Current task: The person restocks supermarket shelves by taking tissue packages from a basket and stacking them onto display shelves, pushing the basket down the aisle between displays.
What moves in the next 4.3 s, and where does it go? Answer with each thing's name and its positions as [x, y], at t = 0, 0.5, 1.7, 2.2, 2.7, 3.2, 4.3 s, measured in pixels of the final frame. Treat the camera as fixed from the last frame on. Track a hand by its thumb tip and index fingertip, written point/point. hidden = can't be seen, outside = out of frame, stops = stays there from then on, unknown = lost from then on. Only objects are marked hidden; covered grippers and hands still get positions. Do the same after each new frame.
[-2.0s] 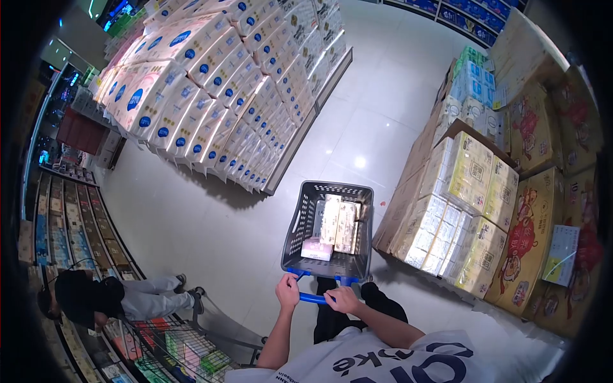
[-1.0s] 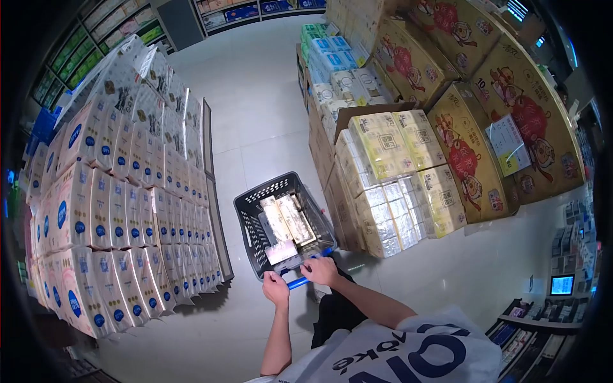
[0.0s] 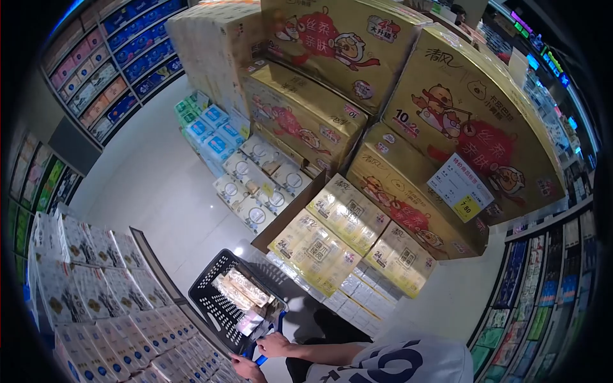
black shopping basket with blue handle: [236, 302] [212, 282] [184, 261] [189, 250] [186, 248] [185, 248] [175, 247]
left hand: [230, 352]/[239, 358] [211, 331]/[215, 337] [199, 302]/[201, 308] [194, 298]/[197, 304] [190, 294]/[193, 300] [190, 291]/[195, 301] [198, 293]/[195, 295]
right hand: [261, 347]/[263, 346] [234, 329]/[238, 328] [209, 299]/[211, 298] [206, 295]/[210, 294] [204, 293]/[208, 291] [203, 292]/[207, 290] [200, 284]/[204, 283]

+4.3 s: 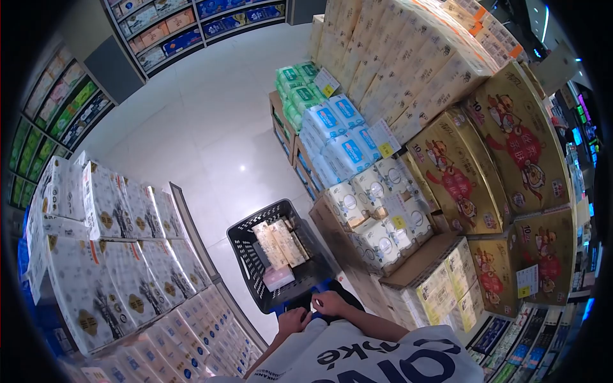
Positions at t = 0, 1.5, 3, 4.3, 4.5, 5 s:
black shopping basket with blue handle: [280, 256] [252, 177] [200, 98] [244, 46] [251, 45] [260, 39]
left hand: [311, 314]/[304, 315] [250, 228]/[254, 237] [192, 131]/[192, 137] [216, 60]/[214, 63] [220, 54]/[219, 57] [231, 46]/[230, 47]
right hand: [313, 304]/[315, 302] [273, 218]/[276, 218] [216, 135]/[218, 138] [226, 66]/[226, 67] [226, 62]/[226, 63] [229, 56]/[228, 59]

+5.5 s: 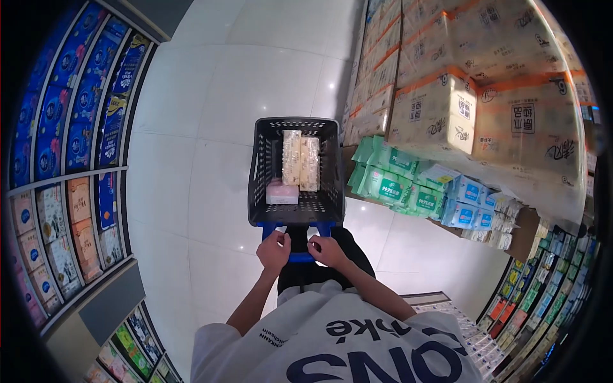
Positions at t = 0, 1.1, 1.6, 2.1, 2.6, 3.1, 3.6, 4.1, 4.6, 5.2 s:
black shopping basket with blue handle: [296, 173] [311, 160] [317, 164] [328, 181] [328, 188] [328, 197] stops
beige tissue package with orange stripe: [309, 164] [312, 159] [321, 169] [333, 201] [345, 234] [375, 236] [437, 240] [448, 232] [500, 151] [528, 126]
left hand: [286, 235]/[283, 238] [319, 167]/[312, 163] [323, 175]/[315, 177] [327, 196]/[327, 194] [273, 230]/[274, 226] [327, 232]/[330, 232] [466, 244]/[434, 167] [451, 286]/[431, 209] [497, 265]/[505, 220] [499, 188]/[510, 139]
right hand: [310, 246]/[312, 245] [319, 243]/[319, 239] [321, 243]/[320, 239] [348, 216]/[340, 221] [394, 205]/[360, 203] [422, 226]/[400, 211] unknown

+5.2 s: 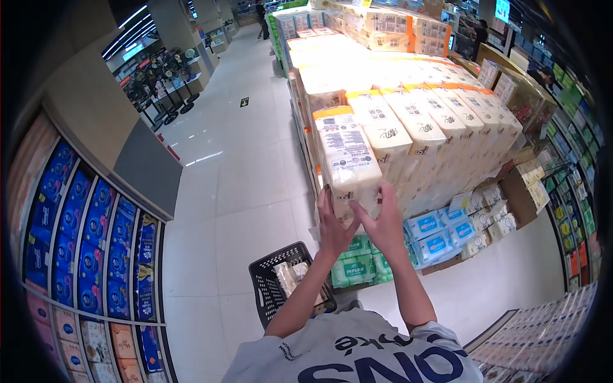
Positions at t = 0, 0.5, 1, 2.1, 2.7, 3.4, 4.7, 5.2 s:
black shopping basket with blue handle: [290, 284] [290, 284] [290, 284] [290, 284] [290, 284] [290, 284] [260, 267] [255, 244]
beige tissue package with orange stripe: [347, 163] [343, 156] [345, 165] [342, 176] [340, 160] stops
left hand: [361, 214]/[324, 188] [354, 216]/[327, 184] [366, 208]/[349, 165] [299, 209]/[311, 202] [334, 198]/[325, 183] [320, 260]/[311, 244] [275, 298]/[274, 300] [261, 272]/[260, 275]
right hand: [354, 206]/[375, 178] [356, 204]/[371, 191] [366, 218]/[335, 225] [328, 224]/[371, 197] [328, 238]/[345, 213] [318, 265]/[322, 251] [283, 310]/[280, 300] [269, 284]/[266, 275]

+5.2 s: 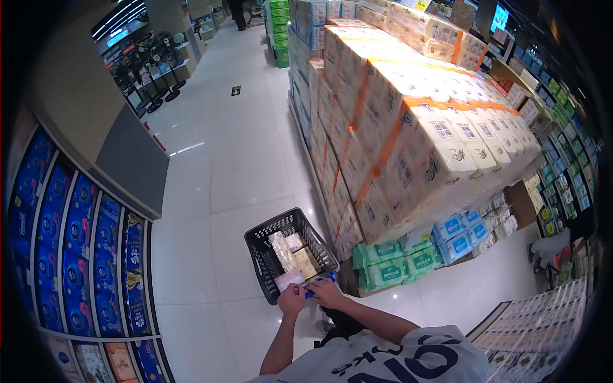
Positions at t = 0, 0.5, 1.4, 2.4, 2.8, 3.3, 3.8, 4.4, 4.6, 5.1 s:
black shopping basket with blue handle: [290, 255] [298, 226] [278, 192] [246, 168] [250, 159] [261, 150] [269, 145] [276, 136] [273, 133] [262, 127]
left hand: [301, 287]/[298, 289] [290, 270]/[288, 272] [273, 235]/[270, 236] [262, 204]/[261, 206] [262, 196]/[259, 198] [260, 188]/[259, 192] [260, 184]/[258, 187] [259, 170]/[257, 175] [259, 167]/[257, 172] [260, 159]/[259, 164]
right hand: [312, 299]/[308, 289] [301, 280]/[298, 269] [282, 246]/[288, 234] [269, 215]/[279, 206] [268, 206]/[276, 198] [268, 199]/[275, 192] [268, 194]/[273, 189] [284, 182]/[282, 175] [286, 177]/[284, 172] [270, 170]/[271, 166]

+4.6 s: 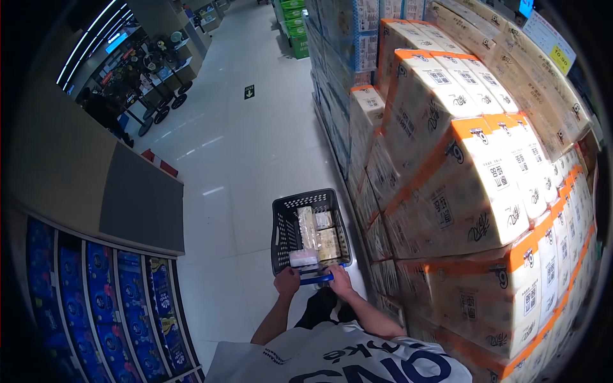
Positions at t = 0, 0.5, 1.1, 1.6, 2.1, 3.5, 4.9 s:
black shopping basket with blue handle: [309, 233] [289, 222] [277, 206] [283, 188] [294, 174] [298, 187] [260, 143]
beige tissue package with orange stripe: [307, 228] [307, 228] [307, 228] [307, 228] [307, 228] [306, 234] [363, 185]
left hand: [294, 270]/[292, 273] [293, 258]/[293, 263] [293, 241]/[292, 246] [291, 229]/[289, 233] [291, 222]/[289, 227] [299, 203]/[297, 204] [296, 176]/[292, 165]
right hand: [329, 279]/[327, 273] [308, 273]/[309, 267] [306, 255]/[308, 250] [302, 247]/[306, 240] [301, 246]/[302, 239] [304, 234]/[303, 229] [327, 167]/[313, 169]

